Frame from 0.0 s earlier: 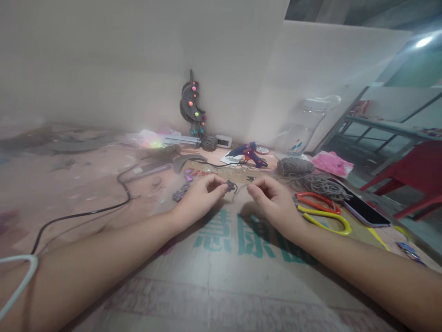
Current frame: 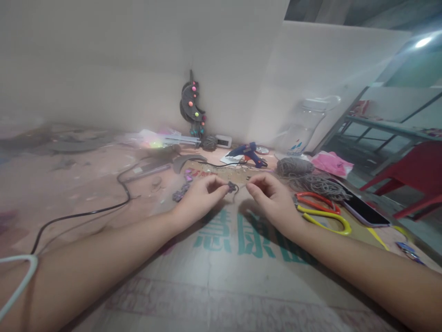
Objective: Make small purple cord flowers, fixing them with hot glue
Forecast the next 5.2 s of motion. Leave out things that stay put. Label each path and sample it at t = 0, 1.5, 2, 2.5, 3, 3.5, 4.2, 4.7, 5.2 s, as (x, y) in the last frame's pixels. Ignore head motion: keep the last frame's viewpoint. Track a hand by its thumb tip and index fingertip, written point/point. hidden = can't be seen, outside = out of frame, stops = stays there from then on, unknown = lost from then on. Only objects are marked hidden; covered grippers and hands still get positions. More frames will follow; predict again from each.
small pink thread snips: (250, 178) (250, 178) (254, 179) (257, 180) (260, 162) (246, 186) (244, 190) (245, 189) (247, 187)
right hand: (248, 184)/(250, 191) (235, 194)/(234, 191) (242, 184)/(241, 181) (261, 185)/(255, 179) (266, 170)/(262, 169) (252, 187)/(241, 182) (249, 188)/(249, 196) (249, 187)/(248, 194) (254, 185)/(251, 194)

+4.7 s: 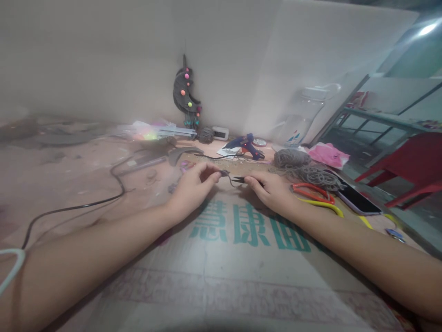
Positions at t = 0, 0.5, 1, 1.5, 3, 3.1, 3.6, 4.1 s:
purple flower with gray cord: (224, 173) (226, 177) (229, 181) stops
left hand: (219, 175)/(220, 175) (221, 177)/(222, 178) (224, 181)/(225, 182) (225, 184)/(225, 186) stops
right hand: (245, 179)/(244, 185) (250, 175)/(248, 185) (246, 180)/(243, 185) (240, 191)/(239, 182) (241, 189)/(237, 179) stops

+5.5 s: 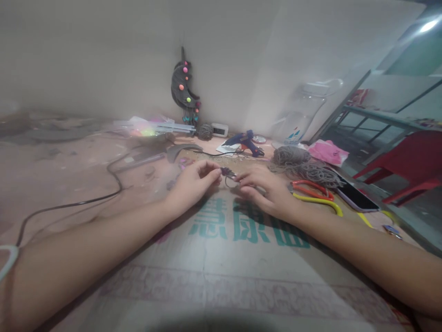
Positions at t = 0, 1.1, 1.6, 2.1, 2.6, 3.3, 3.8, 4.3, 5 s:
purple flower with gray cord: (226, 172) (234, 186) (235, 185) (225, 172) (239, 206) (238, 202) (231, 181) (235, 182) (226, 173)
small pink thread snips: (235, 177) (235, 177) (235, 177) (235, 177) (239, 178) (239, 158) (242, 163) stops
left hand: (224, 171)/(221, 175) (233, 186)/(231, 190) (233, 185)/(231, 191) (225, 171)/(223, 177) (236, 204)/(237, 208) (238, 201)/(235, 207) (230, 179)/(231, 187) (231, 183)/(232, 187) (224, 174)/(220, 180)
right hand: (242, 188)/(238, 190) (238, 183)/(240, 189) (236, 190)/(227, 173) (250, 176)/(243, 172) (248, 184)/(244, 176) (250, 161)/(242, 159) (241, 182)/(235, 181) (239, 180)/(239, 183) (232, 202)/(230, 203)

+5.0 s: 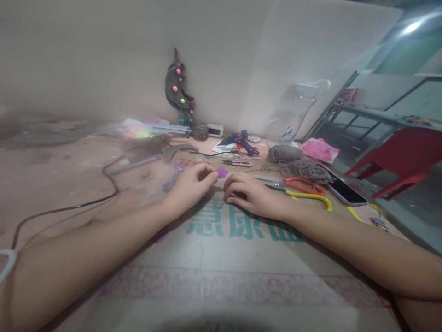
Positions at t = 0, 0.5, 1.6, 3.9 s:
blue hot glue gun: (238, 140) (238, 140) (238, 140) (257, 182)
right hand: (228, 200)/(226, 202) (237, 174)/(239, 179) (250, 153)/(249, 140) (245, 188)/(251, 188)

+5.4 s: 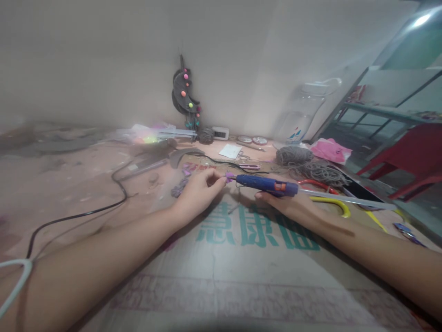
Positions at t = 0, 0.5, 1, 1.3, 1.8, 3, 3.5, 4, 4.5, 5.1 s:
blue hot glue gun: hidden hidden (268, 185) (269, 185) (274, 180) hidden (245, 142) stops

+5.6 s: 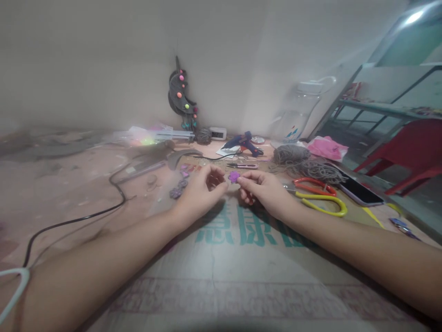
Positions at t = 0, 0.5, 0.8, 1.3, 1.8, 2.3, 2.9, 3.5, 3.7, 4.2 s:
purple flower with gray cord: (233, 177) (233, 178) (232, 180) (233, 180) (230, 179) (235, 188) (231, 183) stops
left hand: (226, 184)/(223, 179) (229, 183)/(230, 185) (230, 183)/(228, 184) (232, 183)/(234, 179) (229, 181)/(227, 189) (233, 187)/(232, 197) (232, 183)/(227, 193) (233, 184)/(227, 195) (232, 183)/(227, 194) (232, 180)/(226, 191)
right hand: (235, 177)/(239, 185) (233, 180)/(236, 187) (232, 182)/(235, 189) (233, 181)/(236, 188) (240, 185)/(238, 185) (242, 182)/(234, 185) (235, 184)/(235, 187) (234, 182)/(236, 189) (234, 182)/(237, 188) (237, 178)/(240, 189)

